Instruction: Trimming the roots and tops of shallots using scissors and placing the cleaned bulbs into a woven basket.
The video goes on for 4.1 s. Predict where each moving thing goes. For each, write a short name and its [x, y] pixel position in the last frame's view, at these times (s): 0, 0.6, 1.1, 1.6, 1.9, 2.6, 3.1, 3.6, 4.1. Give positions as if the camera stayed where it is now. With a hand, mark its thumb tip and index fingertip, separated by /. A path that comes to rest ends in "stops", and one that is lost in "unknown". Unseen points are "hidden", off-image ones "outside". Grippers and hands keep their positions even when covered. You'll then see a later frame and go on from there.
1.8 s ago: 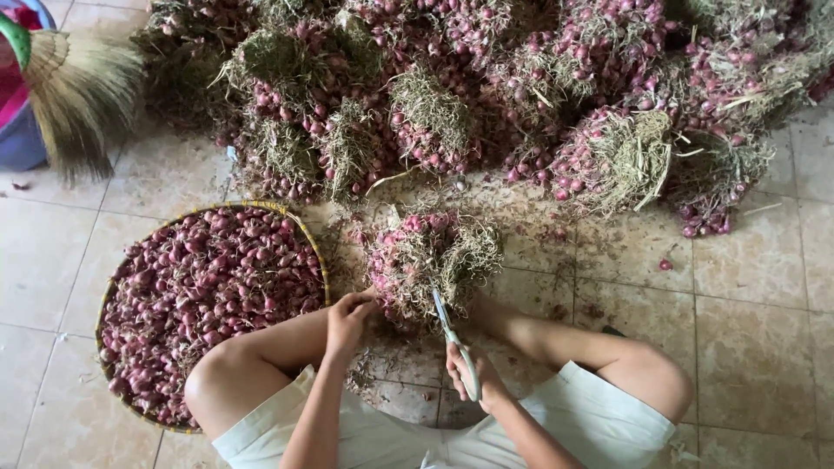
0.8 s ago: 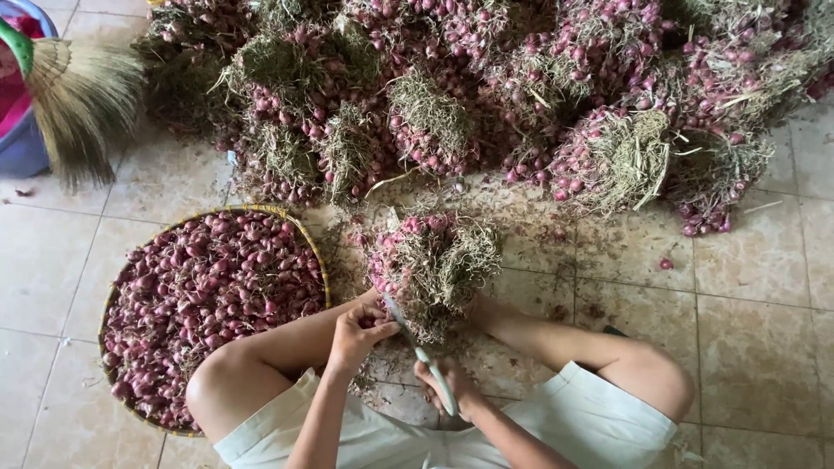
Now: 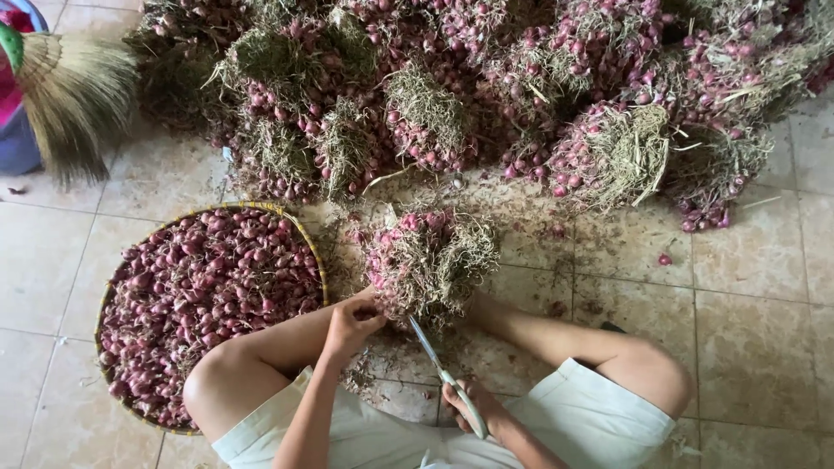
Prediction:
scissors with pale green handles: [444, 375] [410, 362] [464, 346] [461, 347] [460, 355] [433, 342] [454, 359] [444, 359] [431, 337]
left hand: [384, 321]/[381, 309] [378, 335]/[371, 334] [240, 310]/[236, 307] [383, 305]/[385, 291] [401, 307]/[400, 296] [382, 309]/[380, 299] [388, 269]/[385, 251] [386, 280]/[381, 273] [397, 289]/[385, 263]
right hand: [441, 382]/[448, 405] [413, 366]/[409, 383] [459, 355]/[460, 372] [456, 355]/[459, 379] [456, 362]/[463, 387] [427, 350]/[433, 371] [451, 369]/[458, 394] [440, 368]/[445, 386] [425, 345]/[430, 374]

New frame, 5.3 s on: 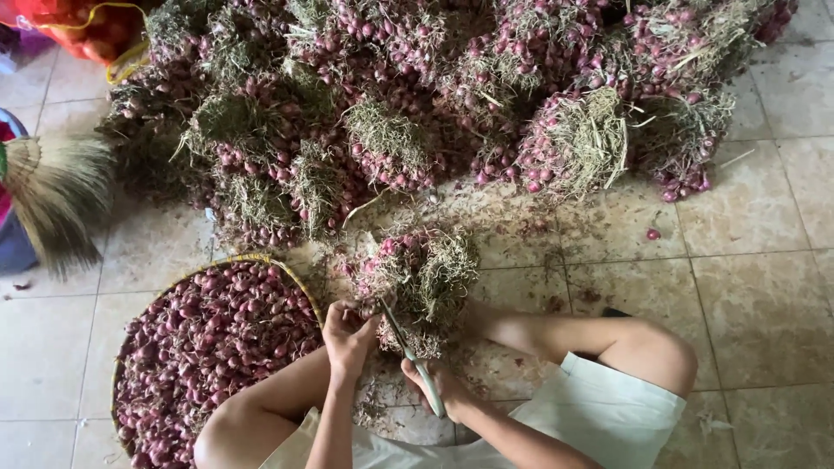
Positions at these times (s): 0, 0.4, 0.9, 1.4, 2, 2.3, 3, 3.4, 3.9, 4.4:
scissors with pale green handles: [409, 354] [421, 362] [423, 349] [414, 374] [435, 359] [446, 360] [447, 236] [402, 221] [480, 279] [504, 267]
tied bunch of shallots with dry tops: [414, 284] [414, 284] [414, 284] [414, 284] [414, 284] [414, 284] [394, 292] [347, 280] [410, 289] [428, 282]
left hand: [374, 318]/[356, 305] [356, 312]/[350, 307] [332, 314]/[331, 313] [337, 323]/[343, 324] [322, 337]/[323, 323] [202, 354]/[153, 375] [337, 347]/[332, 336] [310, 340]/[316, 325] [338, 307]/[341, 303] [366, 303]/[352, 294]
right hand: [400, 362]/[416, 387] [417, 372]/[422, 400] [418, 360]/[422, 381] [412, 380]/[413, 382] [433, 373]/[438, 386] [443, 374]/[451, 386] [425, 271]/[438, 261] [387, 272]/[380, 230] [444, 263]/[454, 241] [482, 268]/[501, 267]

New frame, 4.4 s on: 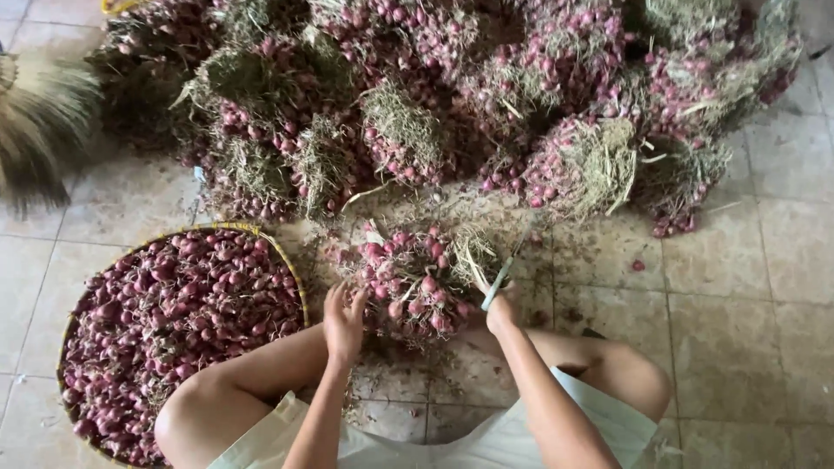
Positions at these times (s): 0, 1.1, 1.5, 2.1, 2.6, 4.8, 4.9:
scissors with pale green handles: [500, 276] [430, 356] [449, 368] [437, 368] [430, 347] [452, 350] [445, 353]
left hand: [364, 293]/[350, 281] [398, 310]/[391, 308] [383, 278]/[383, 259] [385, 284]/[386, 282] [380, 290]/[381, 289] [234, 302]/[217, 302] [302, 278]/[290, 286]
right hand: [479, 273]/[496, 275] [424, 366]/[436, 390] [443, 378]/[448, 407] [432, 382]/[436, 403] [423, 360]/[421, 373] [449, 364]/[449, 380] [443, 368]/[443, 383]

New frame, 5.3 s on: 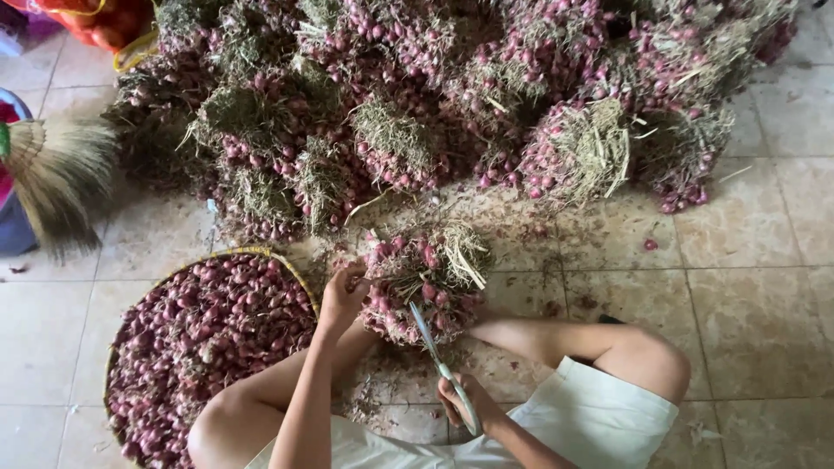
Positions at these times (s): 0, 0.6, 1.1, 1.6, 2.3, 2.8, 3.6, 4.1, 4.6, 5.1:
scissors with pale green handles: [442, 369] [427, 329] [436, 369] [429, 348] [450, 379] [440, 369] [444, 357] [427, 377] [470, 371] [464, 390]
left hand: [368, 283]/[365, 273] [359, 307]/[357, 302] [380, 310]/[374, 296] [363, 312]/[367, 304] [401, 314]/[396, 309] [398, 317]/[399, 312] [357, 309]/[355, 304] [309, 323]/[318, 315] [377, 328]/[369, 330] [404, 314]/[401, 299]
right hand: [439, 381]/[442, 403] [422, 339]/[419, 358] [432, 378]/[440, 402] [423, 359]/[432, 381] [447, 389]/[459, 416] [436, 378]/[438, 404] [439, 368]/[440, 395] [424, 387]/[430, 406] [465, 378]/[459, 403] [460, 401]/[463, 421]

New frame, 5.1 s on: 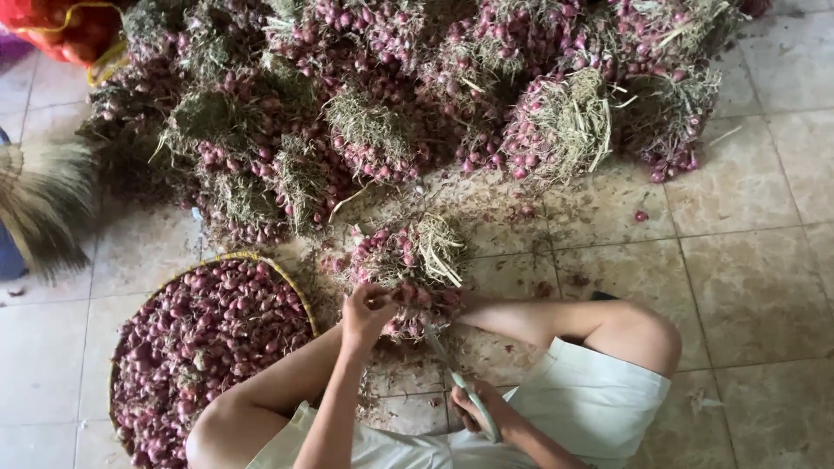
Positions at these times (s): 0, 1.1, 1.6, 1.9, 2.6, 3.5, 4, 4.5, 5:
scissors with pale green handles: [456, 378] [459, 364] [448, 369] [431, 353] [433, 343] [454, 372] [456, 362] [458, 370] [443, 359]
left hand: [391, 308]/[387, 293] [386, 311]/[393, 289] [396, 298]/[395, 288] [396, 302]/[389, 291] [373, 307]/[369, 301] [398, 334]/[391, 335] [379, 340]/[373, 331] [389, 322]/[380, 337] [385, 333]/[379, 338]
right hand: [453, 389]/[458, 409] [456, 374]/[464, 399] [445, 380]/[449, 405] [427, 361]/[432, 389] [427, 351]/[433, 378] [447, 383]/[466, 399] [452, 374]/[462, 390] [455, 384]/[464, 395] [436, 372]/[442, 377]

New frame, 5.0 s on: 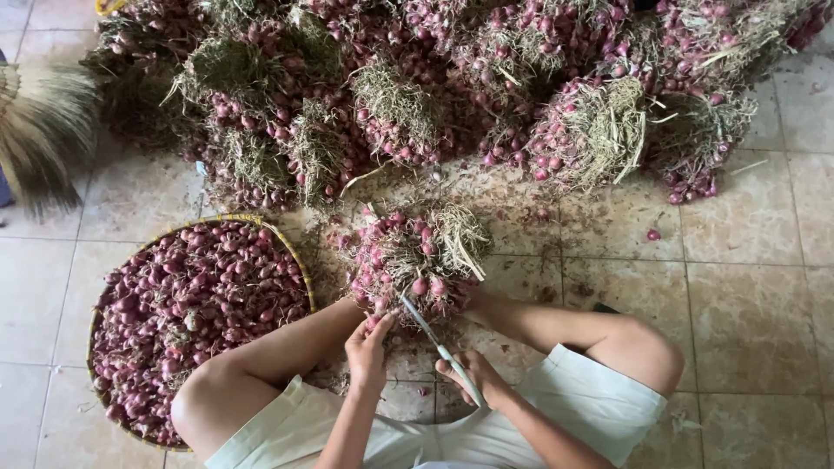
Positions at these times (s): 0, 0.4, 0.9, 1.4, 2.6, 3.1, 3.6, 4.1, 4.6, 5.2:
scissors with pale green handles: [443, 352] [446, 353] [453, 348] [444, 353] [445, 343] [449, 341] [451, 357] [437, 369] [414, 345] [440, 352]
left hand: [389, 319]/[383, 323] [321, 344]/[320, 341] [147, 347]/[143, 343] [114, 357]/[100, 348] [401, 393]/[397, 359] [316, 365]/[319, 354] [370, 306]/[371, 293] [374, 294]/[366, 310] [373, 298]/[369, 309] [381, 268]/[379, 251]
right hand: [435, 364]/[440, 369] [440, 362]/[454, 379] [449, 358]/[463, 380] [440, 364]/[448, 379] [428, 368]/[440, 371] [435, 368]/[444, 370] [445, 372]/[448, 385] [432, 379]/[431, 396] [409, 355]/[427, 373] [435, 362]/[439, 388]

